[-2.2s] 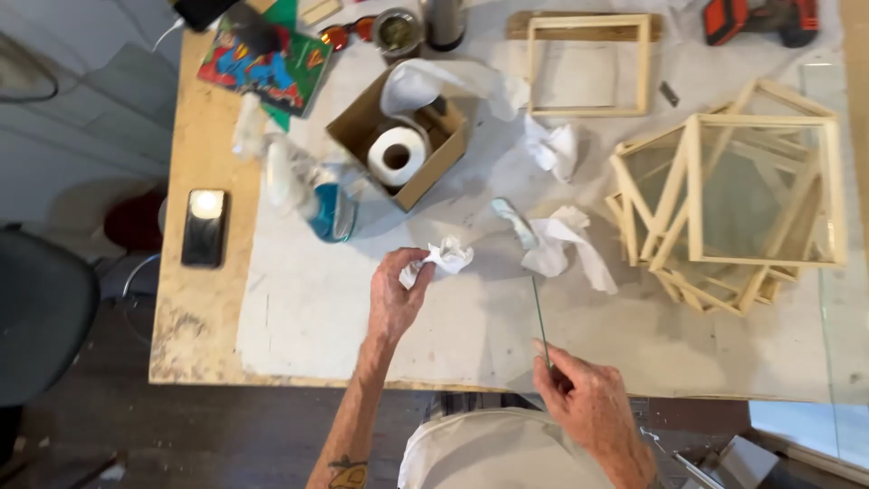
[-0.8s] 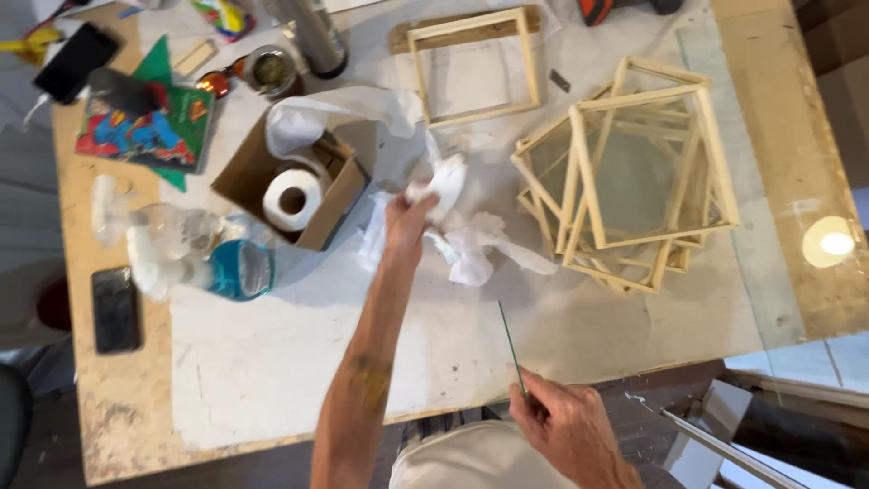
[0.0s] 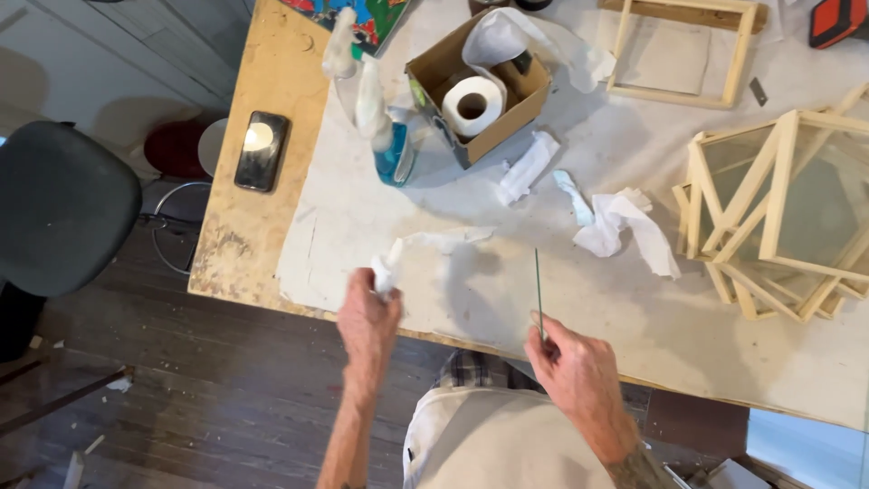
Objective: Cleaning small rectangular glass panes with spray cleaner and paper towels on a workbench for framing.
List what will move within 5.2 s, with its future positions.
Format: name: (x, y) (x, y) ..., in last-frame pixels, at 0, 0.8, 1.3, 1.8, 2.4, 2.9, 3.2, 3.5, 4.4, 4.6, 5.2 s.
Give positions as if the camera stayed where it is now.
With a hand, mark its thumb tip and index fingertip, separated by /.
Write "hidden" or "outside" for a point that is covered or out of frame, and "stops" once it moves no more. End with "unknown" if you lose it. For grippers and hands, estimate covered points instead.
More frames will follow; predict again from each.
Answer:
small rectangular glass pane: (538, 296) (458, 291) (462, 288) (468, 279) (495, 290) (512, 294) (513, 292) (519, 300) (531, 306) stops
clear spray bottle: (348, 75) (348, 75) (348, 59) (475, 176) (633, 322) stops
crumpled white paper towel: (394, 261) (435, 261) (440, 257) (450, 247) (467, 248) (485, 261) (489, 261) (498, 281) (322, 285) (408, 272) (445, 244)
left hand: (393, 290)/(378, 283) (456, 311)/(437, 337) (452, 307)/(449, 332) (451, 289)/(434, 317) (465, 288)/(458, 311) (487, 296)/(471, 324) (492, 297)/(477, 324) (499, 304)/(476, 271) (329, 307)/(317, 291) (406, 302)/(402, 288) (443, 255)/(445, 243)
right hand: (534, 333)/(533, 319) (439, 107)/(435, 88) (333, 57)/(340, 22) unknown

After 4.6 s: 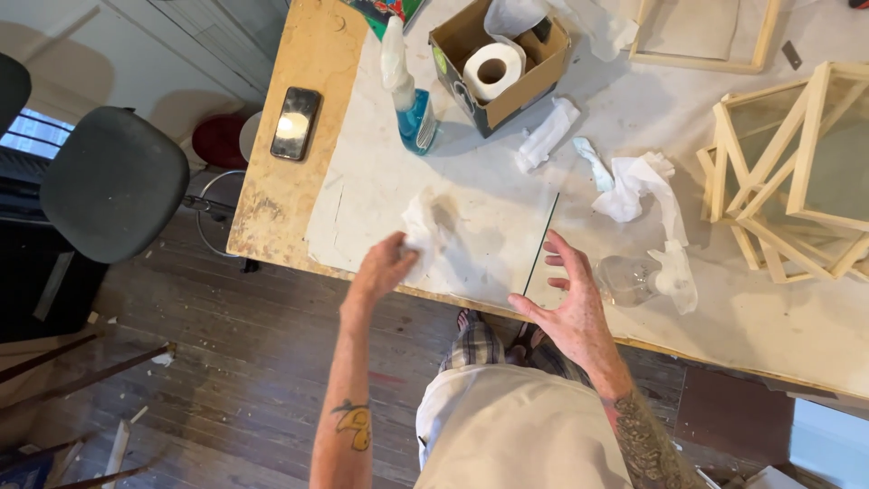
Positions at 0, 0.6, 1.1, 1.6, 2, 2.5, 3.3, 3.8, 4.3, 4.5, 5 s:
small rectangular glass pane: (539, 247) (545, 246) (516, 245) (517, 248) (522, 230) (512, 234) (504, 232) (501, 233) (498, 230) stops
clear spray bottle: (641, 278) (641, 278) (641, 278) (643, 276) (629, 276) (611, 283) (640, 337) (729, 302) (727, 295) stops
crumpled white paper towel: (425, 227) (463, 211) (500, 247) (474, 252) (483, 241) (470, 233) (465, 234) (461, 236) (457, 228) (451, 227) (447, 229)
long crumpled white paper towel: (639, 187) (639, 187) (639, 187) (639, 187) (639, 187) (639, 187) (639, 187) (639, 187) (639, 187) (639, 181) (593, 230)
left hand: (423, 256)/(420, 245) (462, 222)/(464, 212) (497, 239)/(486, 230) (485, 251)/(485, 230) (489, 235)/(489, 217) (471, 231)/(475, 225) (461, 229)/(465, 227) (463, 227)/(465, 223) (459, 227)/(465, 227) (455, 226)/(461, 227) (452, 222)/(458, 222)
right hand: (509, 299)/(551, 233) (509, 298)/(553, 233) (499, 309)/(527, 264) (617, 293)/(661, 258) (599, 273)/(607, 259) (587, 289)/(592, 279) (626, 350)/(623, 338) (711, 285)/(720, 274) (585, 269)/(622, 223) (610, 202)/(630, 165) (571, 248)/(583, 232)

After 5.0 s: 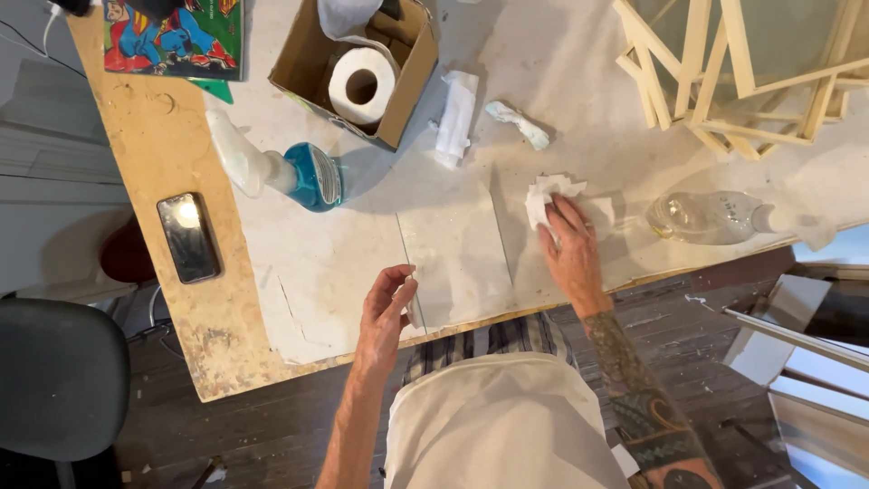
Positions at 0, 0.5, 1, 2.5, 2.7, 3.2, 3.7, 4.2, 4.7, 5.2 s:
small rectangular glass pane: (455, 258) (447, 260) (448, 263) (436, 258) (440, 266) (440, 264) (437, 262) (437, 261) (441, 263) (446, 266)
crumpled white paper towel: (409, 288) (400, 287) (402, 296) hidden (396, 307) (396, 308) (395, 306) (394, 306) (398, 306) (404, 308)
long crumpled white paper towel: (553, 200) (492, 197) (501, 208) (401, 313) (506, 262) (508, 269) (509, 267) (511, 275) (510, 262) (490, 237)
left hand: (410, 281)/(415, 272) (408, 287)/(408, 269) (397, 294)/(398, 274) (388, 308)/(385, 291) (395, 302)/(391, 286) (393, 302)/(391, 286) (395, 300)/(391, 283) (394, 299)/(391, 283) (397, 301)/(394, 285) (403, 301)/(398, 284)
right hand: (540, 226)/(544, 204) (482, 220)/(481, 211) (494, 219)/(497, 209) (406, 314)/(403, 301) (496, 264)/(497, 252) (502, 279)/(505, 262) (498, 280)/(499, 264) (503, 289)/(502, 272) (505, 272)/(506, 255) (473, 248)/(477, 231)

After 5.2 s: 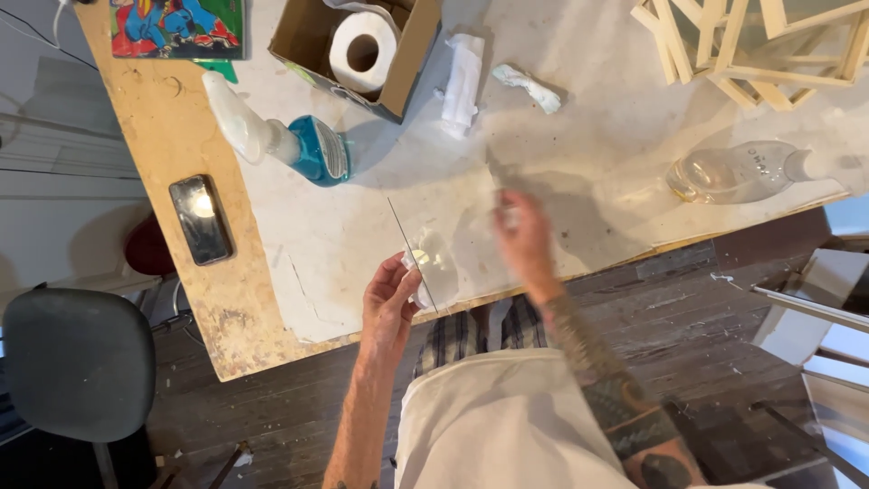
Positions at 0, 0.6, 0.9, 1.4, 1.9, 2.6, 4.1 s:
small rectangular glass pane: (459, 238) (459, 236) (461, 232) (470, 231) (465, 230) (463, 237) (451, 210)
clear spray bottle: (751, 171) (751, 171) (751, 171) (751, 171) (751, 171) (752, 174) (750, 198)
crumpled white paper towel: (417, 281) (416, 283) (416, 273) (424, 273) (428, 263) (450, 190) (410, 229)
long crumpled white paper towel: (504, 204) (396, 220) (503, 162) (556, 187) (601, 168) stops
left hand: (415, 275)/(411, 258) (416, 271)/(408, 255) (422, 272)/(412, 256) (405, 264)/(410, 261) (441, 255)/(419, 245) (455, 232)/(458, 251) (411, 239)/(395, 215)
right hand: (486, 216)/(490, 200) (395, 224)/(396, 200) (499, 175)/(504, 162) (560, 189)/(568, 173) (619, 181)/(628, 167) (718, 195)/(781, 156) (710, 191)/(699, 186)

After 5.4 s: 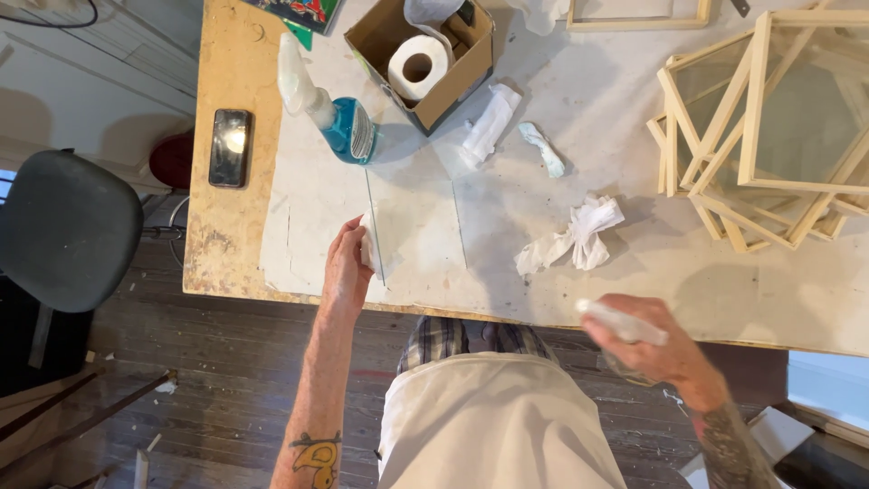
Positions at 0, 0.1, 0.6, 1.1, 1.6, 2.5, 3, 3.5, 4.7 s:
clear spray bottle: (627, 340) (655, 332) (707, 298) (698, 292) stops
crumpled white paper towel: (369, 244) (366, 246) (361, 245) (355, 244) (357, 241) (354, 241) (354, 244) (353, 227) (356, 247)
long crumpled white paper towel: (577, 235) (577, 235) (577, 235) (556, 233) (463, 180) (406, 178) (365, 204) (350, 236) (432, 255)
left hand: (358, 231)/(371, 220) (356, 230)/(369, 222) (354, 225)/(365, 218) (347, 225)/(363, 217) (347, 230)/(360, 218) (350, 230)/(357, 218) (352, 238)/(354, 228) (354, 233)/(359, 220) (357, 236)/(362, 224)
right hand: (588, 327)/(588, 328) (631, 314)/(623, 309) (702, 287)/(731, 274) (527, 260)/(588, 206) (453, 186)/(468, 173) (398, 190)/(397, 176) (374, 206)/(369, 190) (368, 237)/(366, 220) (429, 266)/(428, 250)

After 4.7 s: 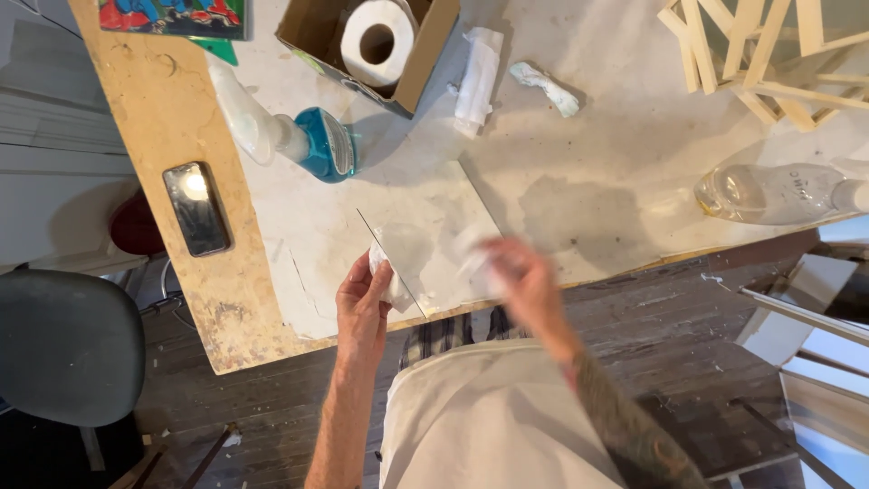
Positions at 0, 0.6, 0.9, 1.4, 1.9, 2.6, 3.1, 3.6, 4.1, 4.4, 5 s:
small rectangular glass pane: (434, 240) (436, 240) (437, 231) (437, 231) (434, 234) (431, 235) (428, 233) (426, 239) (433, 243) (415, 232) (422, 229)
blue cleaner spray bottle: (303, 139) (303, 139) (303, 139) (303, 139) (303, 139) (303, 139) (303, 139) (282, 129) (508, 162) (564, 263) (560, 292)
crumpled white paper towel: (387, 276) (383, 274) (383, 273) (384, 272) (385, 270) (386, 269) (384, 269) (380, 271) (381, 266) (360, 240) (372, 235)
long crumpled white paper towel: (477, 259) (476, 169) (342, 273) (360, 263) (605, 162) stops
left hand: (385, 265)/(382, 248) (382, 264)/(378, 247) (385, 273)/(381, 258) (388, 266)/(384, 250) (386, 261)/(381, 242) (385, 261)/(381, 242) (383, 261)/(378, 242) (379, 266)/(379, 242) (392, 259)/(377, 241) (383, 244)/(369, 219) (377, 244)/(373, 224)
right hand: (478, 272)/(470, 255) (475, 172)/(468, 162) (348, 261)/(329, 244) (368, 246)/(351, 225) (616, 157)/(631, 138) (491, 82)/(492, 75) (496, 107)/(508, 73) (229, 150)/(228, 85) (452, 156)/(442, 129) (513, 276)/(505, 271) (517, 304)/(521, 310)

